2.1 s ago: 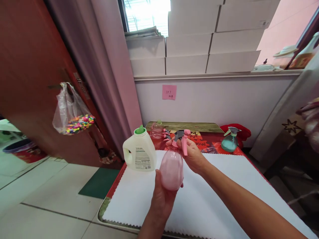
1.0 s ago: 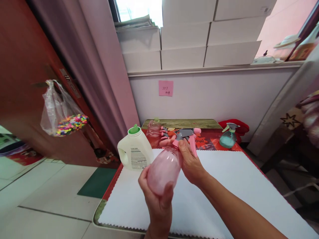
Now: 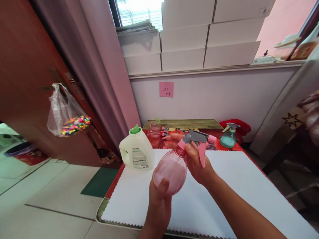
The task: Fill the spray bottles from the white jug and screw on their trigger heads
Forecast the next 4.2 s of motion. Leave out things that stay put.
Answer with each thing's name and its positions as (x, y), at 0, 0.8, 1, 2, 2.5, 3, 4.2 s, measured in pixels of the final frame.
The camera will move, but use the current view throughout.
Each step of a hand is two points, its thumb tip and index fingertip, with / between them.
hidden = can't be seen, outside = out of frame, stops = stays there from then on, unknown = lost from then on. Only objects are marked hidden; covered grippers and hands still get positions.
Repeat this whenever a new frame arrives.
pink spray bottle with trigger head: (171, 171) (178, 175) (178, 175) (174, 172) (175, 164) (176, 165) (186, 162)
left hand: (166, 175)/(164, 159) (163, 165)/(187, 171) (165, 164)/(187, 171) (187, 209)/(157, 173) (173, 173)/(171, 163) (160, 164)/(174, 158) (190, 178)/(182, 164)
right hand: (184, 142)/(174, 136) (190, 144)/(180, 143) (190, 142)/(181, 144) (188, 136)/(182, 146) (188, 133)/(181, 141) (190, 134)/(183, 142) (186, 166)/(193, 150)

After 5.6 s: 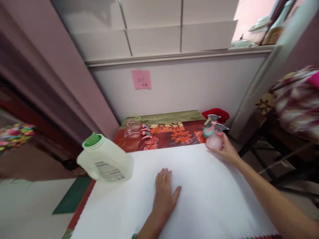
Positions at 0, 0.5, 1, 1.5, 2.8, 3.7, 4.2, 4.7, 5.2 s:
pink spray bottle body: (133, 135) (133, 135) (133, 135) (139, 147) (156, 192) (160, 196) (152, 183) (166, 151) (166, 152)
grey and pink trigger head: hidden hidden (146, 137) (160, 134) (190, 152) (177, 152) (192, 142) (202, 155) (203, 157)
left hand: (175, 186)/(171, 173) (177, 192)/(172, 175) (182, 195)/(175, 178) (153, 174)/(146, 164) (155, 207)/(150, 204) (174, 209)/(153, 178) (149, 177)/(151, 174) (176, 158)/(159, 146) (177, 159)/(157, 145)
right hand: (210, 150)/(219, 134) (164, 147)/(165, 140) (141, 140)/(143, 141) (149, 135)/(151, 137) (180, 155)/(179, 175) (162, 158)/(166, 176) (189, 145)/(198, 148) (206, 159)/(206, 156) (203, 177)/(201, 177)

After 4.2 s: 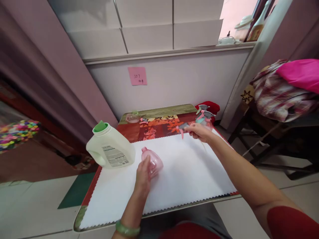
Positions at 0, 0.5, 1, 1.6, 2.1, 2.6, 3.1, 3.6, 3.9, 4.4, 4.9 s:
pink spray bottle body: (153, 163) (163, 139) (163, 140) stops
grey and pink trigger head: (185, 127) (195, 140) stops
white jug with green spout: (111, 147) (111, 147) (111, 147) (111, 147) (111, 147) (111, 147) (113, 150) (124, 163) (126, 164) (122, 168) (116, 160)
left hand: (151, 155)/(151, 156) (172, 144)/(157, 134) (173, 144)/(155, 134) (172, 145)/(157, 137) (170, 144)/(155, 138) (96, 161)/(85, 160) (98, 148)/(96, 148) (104, 164)/(103, 163) (108, 168)/(96, 161) (123, 195)/(115, 185) (113, 181)/(105, 173)
right hand: (182, 128)/(189, 130) (198, 142)/(197, 139) (195, 154)/(192, 154) (195, 155)/(192, 155) (195, 156)/(193, 156) (193, 158)/(193, 156) (192, 154)/(190, 151) (150, 154)/(150, 143) (150, 152)/(150, 147) (151, 148)/(152, 142) (153, 136)/(150, 136)

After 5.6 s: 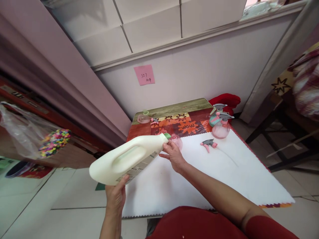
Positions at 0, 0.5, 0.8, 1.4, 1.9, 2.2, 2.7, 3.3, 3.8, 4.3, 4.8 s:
white jug with green spout: (128, 159) (129, 155) (129, 155) (129, 152) (129, 150) (129, 150) (129, 150) (127, 152) stops
left hand: (129, 173)/(118, 162) (129, 169)/(119, 158) (129, 168)/(117, 156) (128, 166)/(118, 155) (127, 165)/(117, 153) (128, 164)/(117, 151) (127, 164)/(117, 152) (126, 165)/(115, 153) stops

